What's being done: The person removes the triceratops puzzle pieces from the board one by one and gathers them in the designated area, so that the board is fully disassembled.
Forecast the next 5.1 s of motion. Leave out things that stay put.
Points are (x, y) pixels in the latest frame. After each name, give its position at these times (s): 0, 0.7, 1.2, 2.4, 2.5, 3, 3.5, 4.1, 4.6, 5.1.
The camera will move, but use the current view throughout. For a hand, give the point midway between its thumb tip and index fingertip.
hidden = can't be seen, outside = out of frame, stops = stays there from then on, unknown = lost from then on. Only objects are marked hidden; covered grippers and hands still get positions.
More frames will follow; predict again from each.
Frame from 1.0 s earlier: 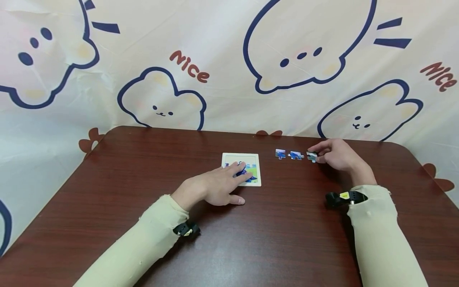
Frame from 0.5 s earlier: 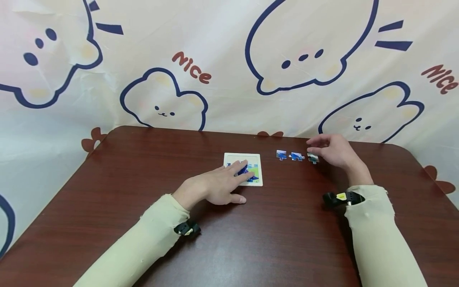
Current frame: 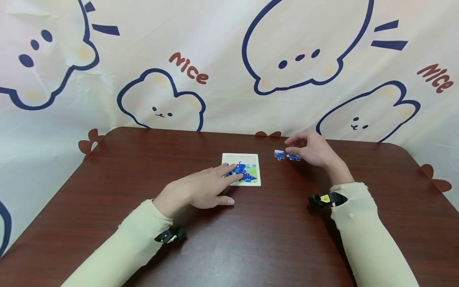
left hand: (234, 189) (228, 198) stops
right hand: (280, 146) (235, 159) (227, 168) stops

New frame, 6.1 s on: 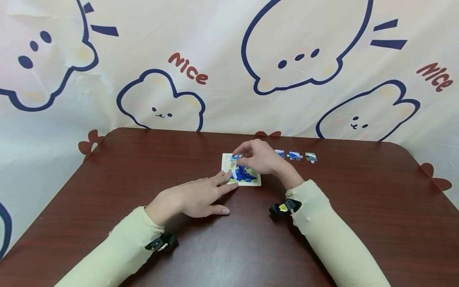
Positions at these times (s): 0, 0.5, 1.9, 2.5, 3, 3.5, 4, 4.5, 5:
light blue puzzle piece: (236, 158) (256, 155) (281, 166) (280, 166) (279, 166) hidden hidden hidden hidden
right hand: (230, 158) (250, 156) (277, 166) (277, 167) (277, 166) (267, 162) (240, 163) (237, 167) (236, 168)

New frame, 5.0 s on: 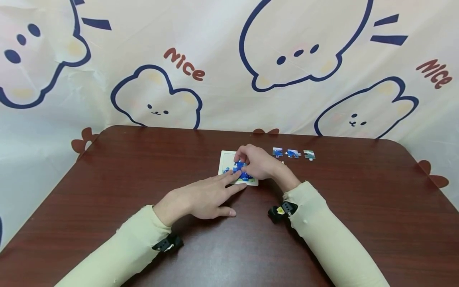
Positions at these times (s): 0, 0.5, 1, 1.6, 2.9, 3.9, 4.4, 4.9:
dark blue puzzle piece: (240, 166) (239, 165) (239, 165) (238, 164) (239, 161) (268, 153) (284, 158) (292, 161)
right hand: (234, 166) (234, 165) (235, 164) (233, 165) (235, 159) (264, 151) (280, 156) (290, 161)

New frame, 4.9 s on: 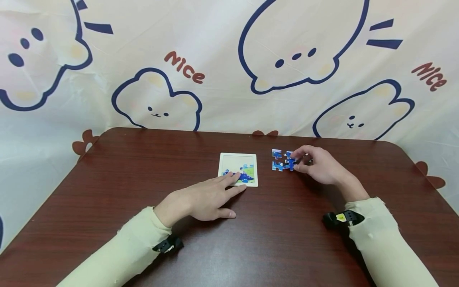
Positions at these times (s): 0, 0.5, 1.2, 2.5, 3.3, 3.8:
right hand: (288, 162) (291, 166) (290, 168) (247, 168) stops

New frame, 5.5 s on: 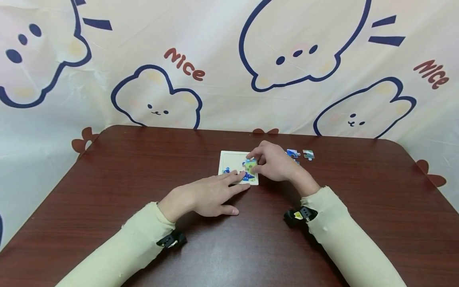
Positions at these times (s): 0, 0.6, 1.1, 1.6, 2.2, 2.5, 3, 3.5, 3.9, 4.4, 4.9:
green and sky-blue puzzle piece: (250, 164) (265, 157) (289, 154) (307, 157) (311, 166) stops
right hand: (245, 164) (260, 157) (283, 154) (300, 156) (308, 165) (307, 166) (306, 164) (294, 159) (272, 163) (235, 168) (222, 175)

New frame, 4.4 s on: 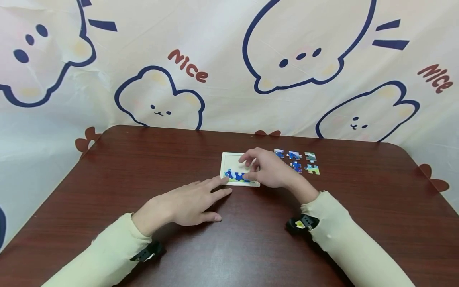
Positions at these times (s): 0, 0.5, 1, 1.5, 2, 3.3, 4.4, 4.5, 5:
blue and green corner puzzle piece: (229, 175) (229, 175) (230, 175) (229, 175) (229, 174) (230, 172) (232, 165) stops
left hand: (221, 204) (222, 205) (223, 205) (223, 205) (223, 205) (224, 205) (224, 206) (225, 207) (234, 207)
right hand: (237, 170) (224, 176) (224, 178) (224, 178) (224, 177) (224, 175) (225, 164) stops

